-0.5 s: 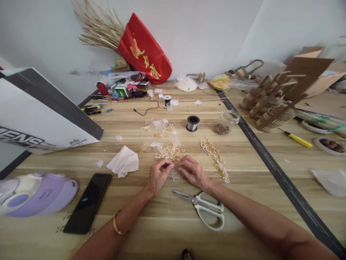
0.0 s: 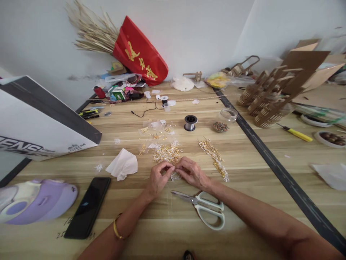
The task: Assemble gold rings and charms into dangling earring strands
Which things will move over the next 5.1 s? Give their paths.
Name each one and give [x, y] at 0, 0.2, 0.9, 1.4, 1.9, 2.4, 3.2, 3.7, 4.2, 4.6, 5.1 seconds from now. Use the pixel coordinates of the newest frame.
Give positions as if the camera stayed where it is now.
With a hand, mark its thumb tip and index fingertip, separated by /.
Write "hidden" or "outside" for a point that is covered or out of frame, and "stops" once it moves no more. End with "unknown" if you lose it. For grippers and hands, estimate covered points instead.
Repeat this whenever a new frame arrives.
left hand: [175, 168]/[174, 172] [175, 168]/[175, 172] [175, 166]/[174, 170] [170, 159]/[171, 160] [171, 158]/[172, 160] [172, 158]/[173, 160] [174, 160]/[172, 160] [176, 164]/[175, 163] [170, 164]/[171, 165] [171, 166]/[171, 166] [174, 164]/[173, 163]
right hand: [177, 171]/[176, 172] [176, 171]/[176, 172] [179, 168]/[177, 170] [183, 161]/[182, 163] [184, 161]/[182, 163] [182, 161]/[181, 162] [183, 162]/[181, 163] [182, 163]/[179, 163] stops

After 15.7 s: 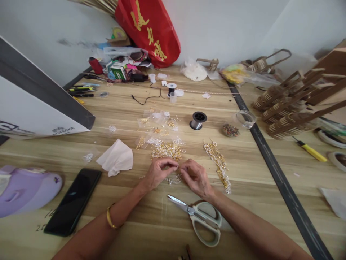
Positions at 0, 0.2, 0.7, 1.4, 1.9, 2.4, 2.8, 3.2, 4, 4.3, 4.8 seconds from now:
left hand: [179, 169]/[179, 168] [178, 169]/[179, 167] [179, 170]/[179, 168] [178, 169]/[178, 169] [178, 168]/[178, 169] [178, 168]/[178, 170] [177, 167]/[177, 170] [175, 164]/[175, 166] [172, 158]/[171, 160] [171, 158]/[170, 159] [169, 157]/[168, 158]
right hand: [182, 171]/[180, 171] [182, 171]/[181, 172] [181, 171]/[180, 172] [180, 172]/[179, 170] [180, 171]/[181, 171] [180, 172]/[179, 170] [180, 172]/[179, 172] [180, 174]/[181, 170] [181, 171]/[179, 168] [181, 170]/[178, 167] [182, 169]/[177, 163]

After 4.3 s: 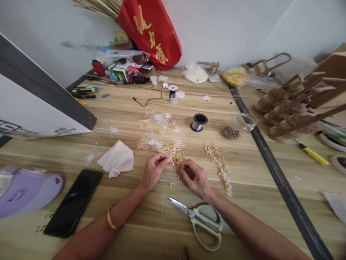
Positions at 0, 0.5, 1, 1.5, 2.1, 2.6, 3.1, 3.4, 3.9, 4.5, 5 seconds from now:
left hand: [172, 160]/[171, 161] [170, 158]/[169, 160] [172, 160]/[171, 162] [176, 166]/[176, 167] [177, 168]/[178, 170] [172, 162]/[173, 164] [171, 167]/[173, 167] [171, 165]/[172, 167] [170, 163]/[172, 164] [172, 165]/[173, 167] [171, 161]/[172, 160]

